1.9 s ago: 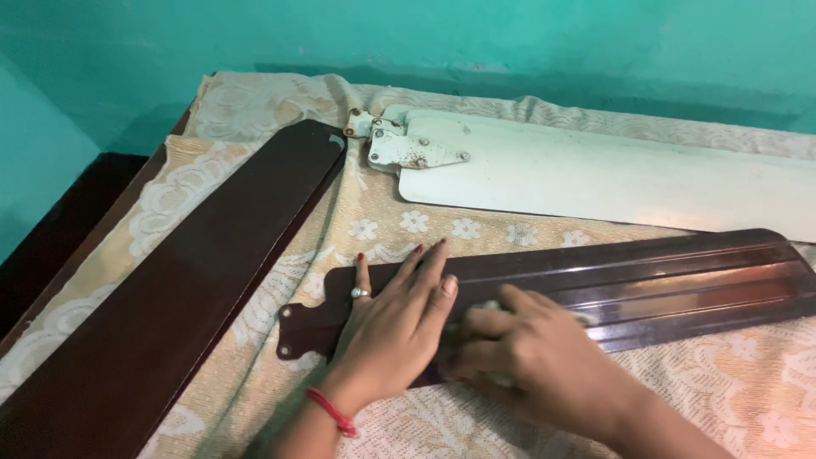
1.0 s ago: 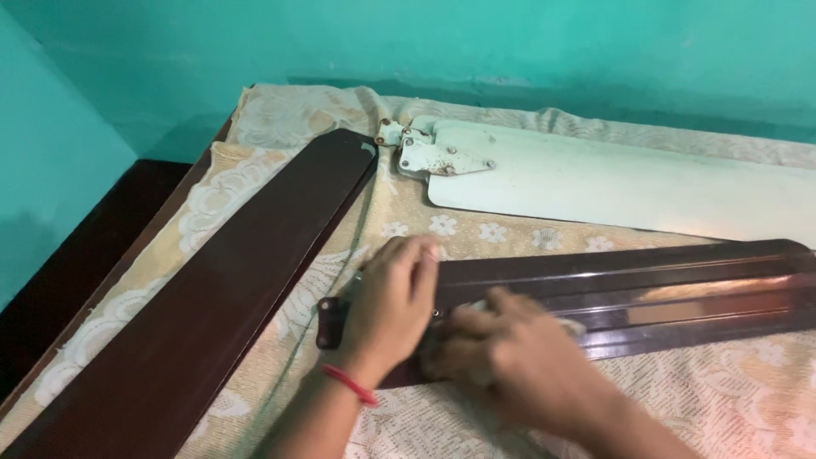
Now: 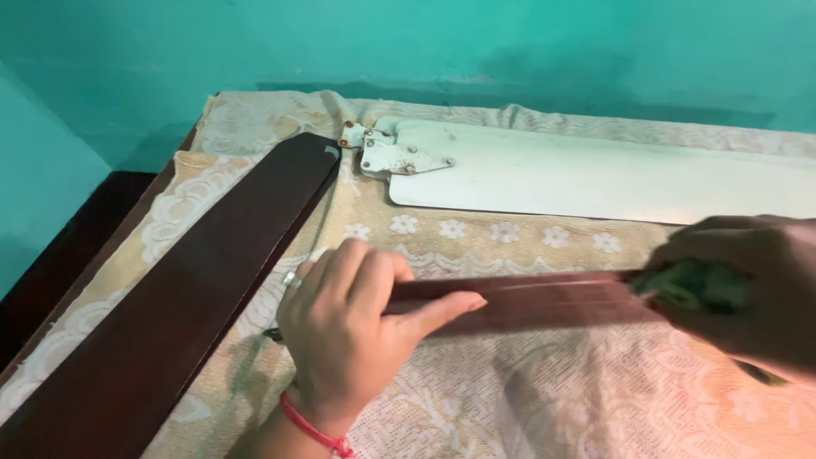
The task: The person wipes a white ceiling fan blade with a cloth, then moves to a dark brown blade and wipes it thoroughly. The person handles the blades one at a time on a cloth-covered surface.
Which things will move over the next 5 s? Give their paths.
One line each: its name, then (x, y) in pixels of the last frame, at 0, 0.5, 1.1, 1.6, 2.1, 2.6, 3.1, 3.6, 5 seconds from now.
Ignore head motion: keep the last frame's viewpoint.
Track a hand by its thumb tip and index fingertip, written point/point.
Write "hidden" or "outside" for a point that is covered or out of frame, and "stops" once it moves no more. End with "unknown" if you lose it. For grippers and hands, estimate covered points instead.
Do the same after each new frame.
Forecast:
dark brown ribbed fan blade: (555, 302) (589, 296) (592, 317) (577, 317) (549, 314) (549, 310) (552, 308) (555, 307) (550, 301)
green cleaning cloth: (692, 286) (672, 277) (515, 304) (446, 265) (386, 302) (370, 303) (362, 308) (362, 298) (383, 285)
left hand: (473, 301)/(395, 291) (481, 341)/(432, 344) (412, 394)/(384, 246) (421, 388)/(389, 245) (378, 393)/(343, 237) (379, 394)/(342, 230) (381, 389)/(336, 221) (382, 381)/(329, 218) (382, 382)/(336, 225)
right hand: (651, 303)/(652, 273) (646, 307)/(644, 266) (514, 348)/(482, 292) (457, 296)/(423, 237) (389, 325)/(363, 313) (381, 314)/(361, 300) (374, 330)/(350, 310) (381, 325)/(353, 297) (406, 301)/(376, 288)

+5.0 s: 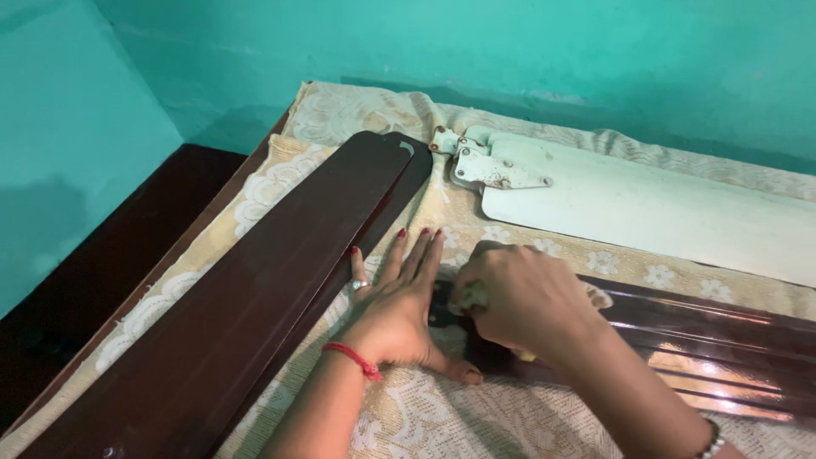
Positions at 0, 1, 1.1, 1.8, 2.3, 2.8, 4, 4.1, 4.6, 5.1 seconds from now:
dark brown ribbed fan blade: (663, 343) (681, 347) (684, 352) (683, 352) (678, 352) (672, 344) (671, 343) (675, 348) (673, 345) (670, 342)
green cleaning cloth: (472, 297) (500, 303) (483, 298) (463, 294) (460, 293) (509, 288) (487, 265) (489, 263) (486, 259) (508, 257)
left hand: (463, 396)/(430, 231) (467, 392)/(444, 244) (464, 393)/(442, 245) (465, 398)/(439, 244) (464, 395)/(439, 239) (496, 392)/(468, 233) (503, 396)/(462, 217) (505, 394)/(463, 217) (505, 391)/(466, 218) (507, 393)/(466, 223)
right hand: (496, 317)/(463, 299) (507, 320)/(485, 307) (487, 314)/(477, 289) (464, 308)/(439, 298) (462, 297)/(437, 282) (502, 305)/(491, 275) (497, 290)/(481, 256) (496, 281)/(481, 247) (496, 275)/(481, 244) (509, 276)/(498, 251)

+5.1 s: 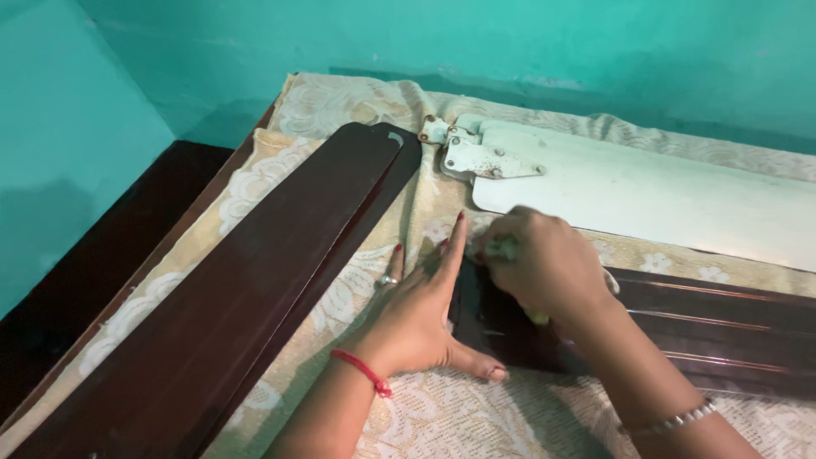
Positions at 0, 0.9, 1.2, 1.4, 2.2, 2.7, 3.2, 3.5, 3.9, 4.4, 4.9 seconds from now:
dark brown ribbed fan blade: (663, 333) (663, 333) (664, 332) (665, 342) (666, 338) (665, 336) (667, 336) (666, 335) (676, 340) (679, 339) (670, 338)
green cleaning cloth: (498, 249) (515, 299) (496, 283) (498, 340) (486, 348) (493, 354) (518, 347) (557, 348) (544, 346) (537, 347) (531, 303)
left hand: (498, 388)/(454, 215) (495, 389)/(460, 220) (493, 391)/(458, 221) (489, 392)/(457, 220) (474, 397)/(461, 226) (470, 397)/(468, 233) (478, 394)/(466, 239) (482, 393)/(469, 240) (489, 393)/(468, 242) stops
right hand: (500, 268)/(488, 243) (511, 308)/(494, 294) (499, 292)/(484, 275) (495, 352)/(469, 329) (480, 368)/(461, 348) (490, 376)/(470, 356) (522, 360)/(491, 344) (557, 375)/(523, 356) (543, 372)/(517, 357) (544, 360)/(514, 341) (539, 316)/(509, 289)

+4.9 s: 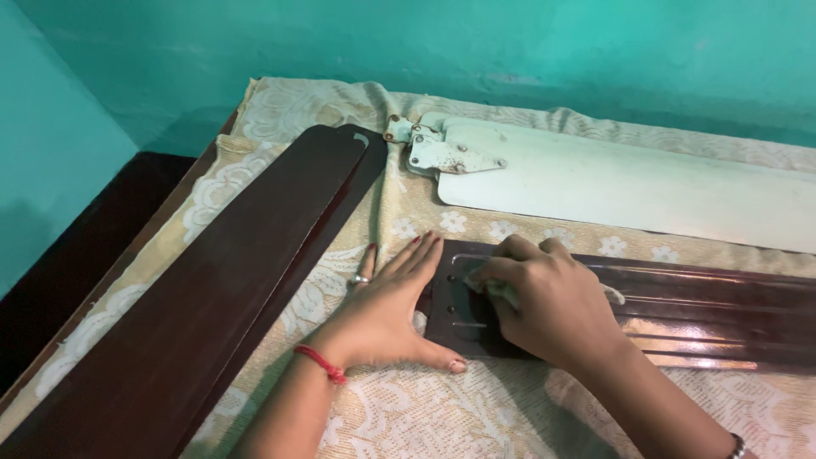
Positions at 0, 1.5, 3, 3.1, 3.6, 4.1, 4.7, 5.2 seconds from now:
dark brown ribbed fan blade: (625, 312) (628, 309) (664, 318) (665, 319) (661, 320) stops
green cleaning cloth: (497, 288) (545, 265) (657, 287) (644, 287) (623, 297) (587, 293) (632, 299) (723, 325)
left hand: (459, 377)/(431, 236) (456, 373)/(431, 234) (572, 353)/(509, 238) (572, 354)/(510, 239) (573, 357)/(509, 240) (586, 328)/(549, 258) (586, 332)/(546, 259) (590, 334)/(548, 260)
right hand: (505, 301)/(476, 276) (556, 281)/(527, 265) (656, 280)/(628, 272) (639, 279)/(611, 271) (628, 299)/(593, 280) (598, 303)/(576, 280) (641, 302)/(612, 283) (715, 312)/(697, 300)

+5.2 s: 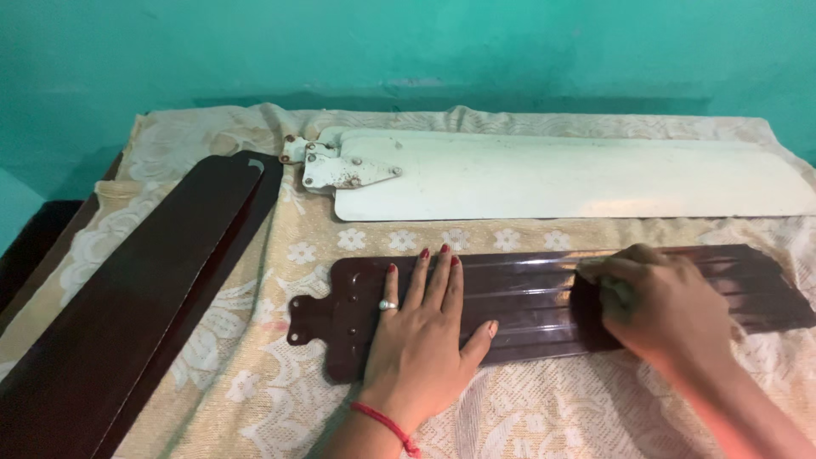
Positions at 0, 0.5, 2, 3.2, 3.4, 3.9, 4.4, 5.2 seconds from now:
green cleaning cloth: (615, 292) (596, 295) (708, 305) (758, 290) (764, 266) (774, 252) (772, 252) outside
left hand: (491, 325)/(448, 259) (510, 343)/(446, 262) (522, 380)/(465, 262) (645, 303)/(599, 237) (658, 323)/(592, 240) (659, 324)/(591, 237) (667, 333)/(597, 240) (672, 343)/(599, 238)
right hand: (606, 282)/(592, 273) (599, 295)/(576, 280) (702, 308)/(685, 277) (757, 291)/(743, 275) (761, 265)/(752, 246) (782, 269)/(764, 248) (773, 250)/(755, 241) (807, 324)/(795, 306)

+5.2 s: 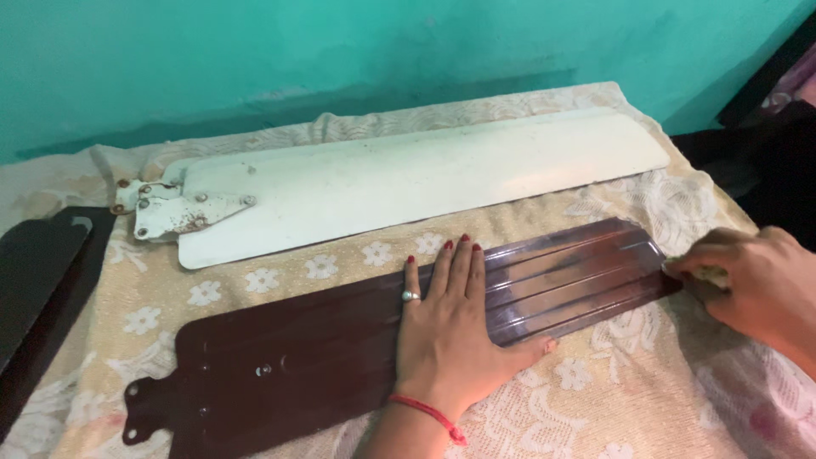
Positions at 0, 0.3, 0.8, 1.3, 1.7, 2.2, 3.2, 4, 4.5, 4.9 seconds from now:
dark brown ribbed fan blade: (436, 329) (438, 329) (435, 329) (435, 330) (438, 330) (437, 331) (438, 327) (424, 335) (414, 338) (415, 340)
green cleaning cloth: (705, 274) (669, 242) (675, 255) (674, 261) (667, 268) (652, 276) (660, 306) (588, 322) (576, 323) (572, 338)
left hand: (551, 349)/(470, 245) (554, 349)/(472, 243) (553, 345)/(472, 245) (553, 346)/(473, 244) (556, 347)/(473, 244) (557, 346)/(475, 245) (557, 346)/(472, 245) (439, 399)/(384, 271) (434, 403)/(381, 275) (433, 409)/(380, 277)
right hand: (684, 290)/(671, 273) (683, 260)/(668, 242) (685, 268)/(664, 252) (679, 264)/(661, 257) (662, 272)/(647, 268) (667, 301)/(644, 276) (675, 335)/(646, 304) (595, 350)/(553, 313) (582, 350)/(545, 320) (571, 355)/(546, 339)

